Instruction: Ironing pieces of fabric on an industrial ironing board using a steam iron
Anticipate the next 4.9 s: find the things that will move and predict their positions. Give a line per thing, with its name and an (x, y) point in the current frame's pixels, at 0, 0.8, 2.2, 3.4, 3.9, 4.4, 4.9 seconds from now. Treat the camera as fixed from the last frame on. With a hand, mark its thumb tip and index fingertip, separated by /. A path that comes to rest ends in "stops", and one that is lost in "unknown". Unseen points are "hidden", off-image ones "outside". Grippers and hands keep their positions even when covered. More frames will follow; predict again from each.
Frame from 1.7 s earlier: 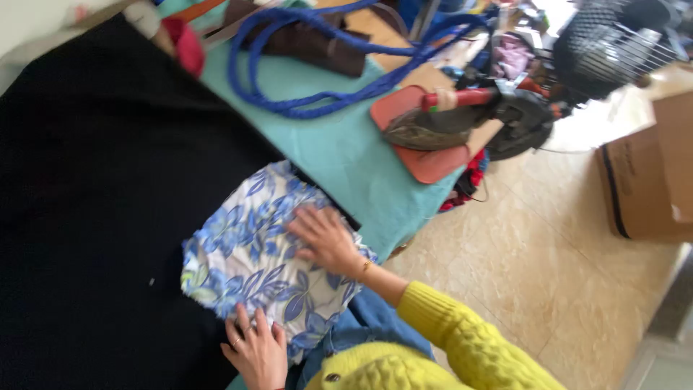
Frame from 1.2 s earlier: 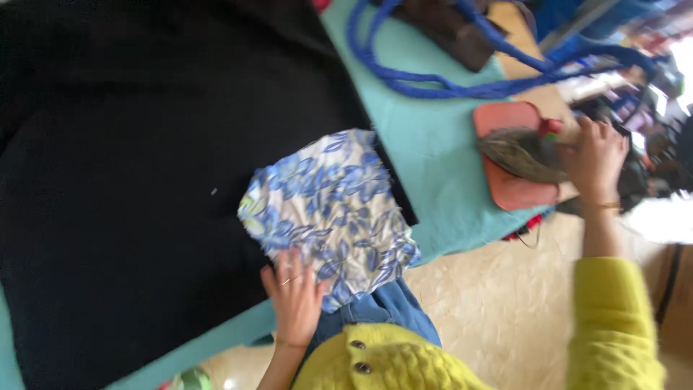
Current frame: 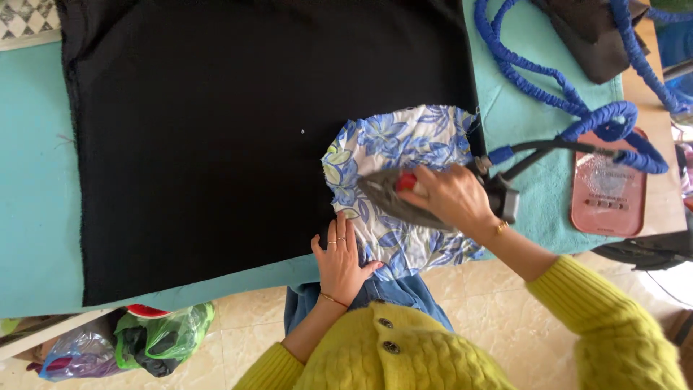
steam iron with red-tipped handle and blue hose: (433, 198) (423, 206) (412, 168) (412, 160) stops
left hand: (379, 265)/(349, 222) (347, 156)/(331, 139) (307, 133)/(301, 129) (375, 254)/(382, 224) (377, 254)/(376, 245) (369, 267)/(374, 251) (367, 279)/(376, 270)
right hand: (401, 197)/(420, 179) (386, 209)/(408, 190) (379, 153)/(409, 141) (371, 139)/(403, 126) stops

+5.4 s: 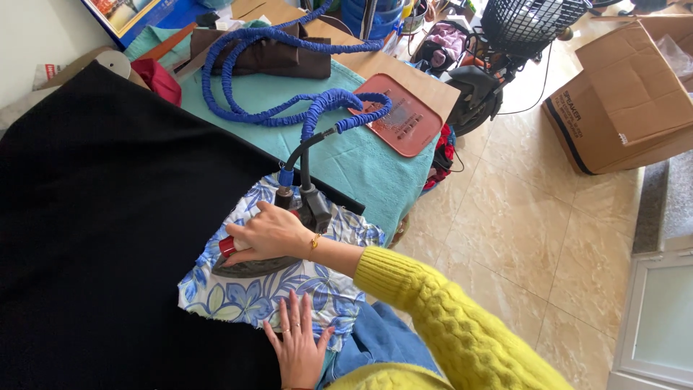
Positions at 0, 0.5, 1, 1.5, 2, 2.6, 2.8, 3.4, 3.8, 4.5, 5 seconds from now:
steam iron with red-tipped handle and blue hose: (271, 244) (270, 246) (268, 242) (268, 242) (268, 241) (272, 241) (271, 241) (270, 243) (285, 265) (243, 228) (289, 268)
left hand: (335, 329)/(306, 295) (331, 338)/(305, 308) (326, 338)/(312, 313) (329, 342)/(316, 316) (333, 339)/(325, 313) (336, 344)/(323, 310) (336, 345)/(325, 313) (342, 344)/(329, 315) (332, 338)/(325, 319) (306, 325)/(289, 308) (225, 322)/(197, 312)
right hand: (227, 267)/(242, 233) (227, 266)/(240, 231) (228, 267)/(237, 231) (228, 266)/(237, 229) (228, 267)/(240, 231) (233, 266)/(241, 230) (233, 267)/(240, 230) (234, 266)/(252, 240) (264, 297)/(271, 264) (212, 251)/(222, 220) (275, 305)/(278, 271)

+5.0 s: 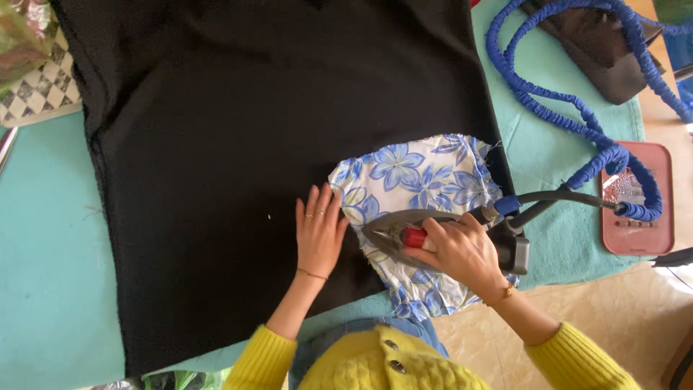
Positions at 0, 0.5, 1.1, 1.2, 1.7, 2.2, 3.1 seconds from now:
steam iron with red-tipped handle and blue hose: (444, 242) (444, 193) (440, 179) (441, 187) (437, 265) (454, 201) (436, 248)
left hand: (348, 219)/(341, 194) (338, 202)/(321, 172) (229, 244)/(201, 225) (216, 249)/(186, 233) (245, 249)/(210, 231) (347, 247)/(332, 214) (300, 196)/(282, 167)
right hand: (406, 254)/(431, 233) (400, 194)/(430, 176) (401, 170)/(431, 153) (401, 177)/(433, 162) (400, 260)/(432, 245) (417, 187)/(452, 175) (396, 247)/(429, 232)

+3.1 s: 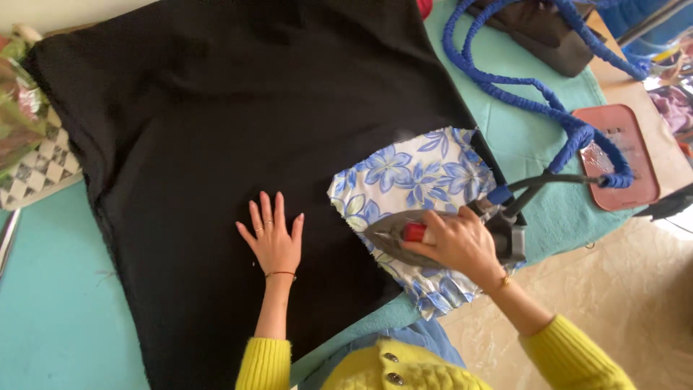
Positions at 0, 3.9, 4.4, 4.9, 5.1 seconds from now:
steam iron with red-tipped handle and blue hose: (442, 238) (444, 174) (445, 173) (441, 176) (437, 175)
right hand: (404, 246)/(431, 224) (402, 164)/(431, 146) (403, 166)/(430, 147) (402, 167)/(427, 144) (398, 165)/(420, 143)

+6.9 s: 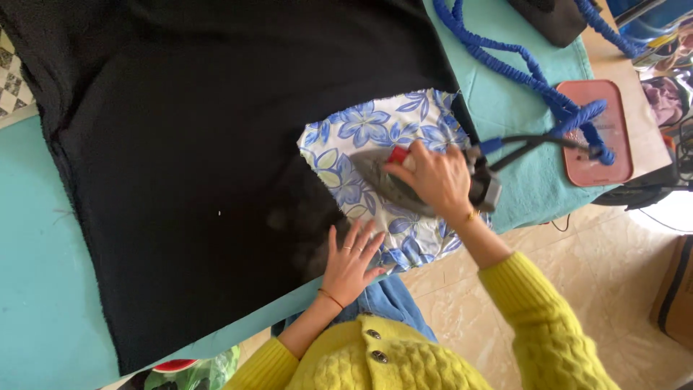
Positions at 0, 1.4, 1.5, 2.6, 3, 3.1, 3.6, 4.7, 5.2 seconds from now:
steam iron with red-tipped handle and blue hose: (422, 181) (440, 165) (435, 150) (398, 152) (393, 145) (393, 144) (396, 145) (395, 142) (408, 177)
left hand: (384, 270)/(383, 232) (391, 270)/(394, 254) (392, 267)/(392, 256) (404, 279)/(409, 248) (400, 276)/(410, 252) (400, 274)/(409, 252) (397, 265)/(410, 250) (395, 254)/(395, 250) (401, 259)/(395, 258)
right hand: (386, 170)/(416, 155) (403, 165)/(431, 144) (398, 148)/(427, 129) (352, 148)/(377, 121) (349, 139)/(380, 116) (348, 139)/(380, 118) (349, 139)/(380, 116) (350, 136)/(375, 109) (366, 186)/(389, 159)

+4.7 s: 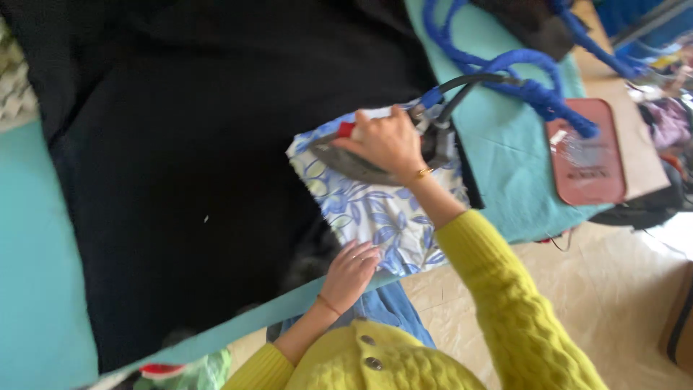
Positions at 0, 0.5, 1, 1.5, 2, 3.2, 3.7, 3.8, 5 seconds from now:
steam iron with red-tipped handle and blue hose: (379, 152) (389, 186) (392, 169) (383, 122) (405, 207) (388, 170) (394, 177) (398, 147) (417, 153)
left hand: (379, 264)/(379, 260) (384, 269)/(379, 268) (388, 270)/(378, 271) (389, 288)/(386, 270) (302, 215)/(281, 194) (106, 272)/(70, 277) (360, 266)/(354, 228) (382, 281)/(389, 235) (395, 268)/(400, 251)
right hand: (335, 145)/(360, 119) (348, 194)/(372, 168) (354, 170)/(382, 146) (345, 117)/(375, 97) (371, 218)/(395, 195) (351, 165)/(379, 147) (357, 181)/(385, 162) (365, 152)/(389, 128) (377, 152)/(408, 132)

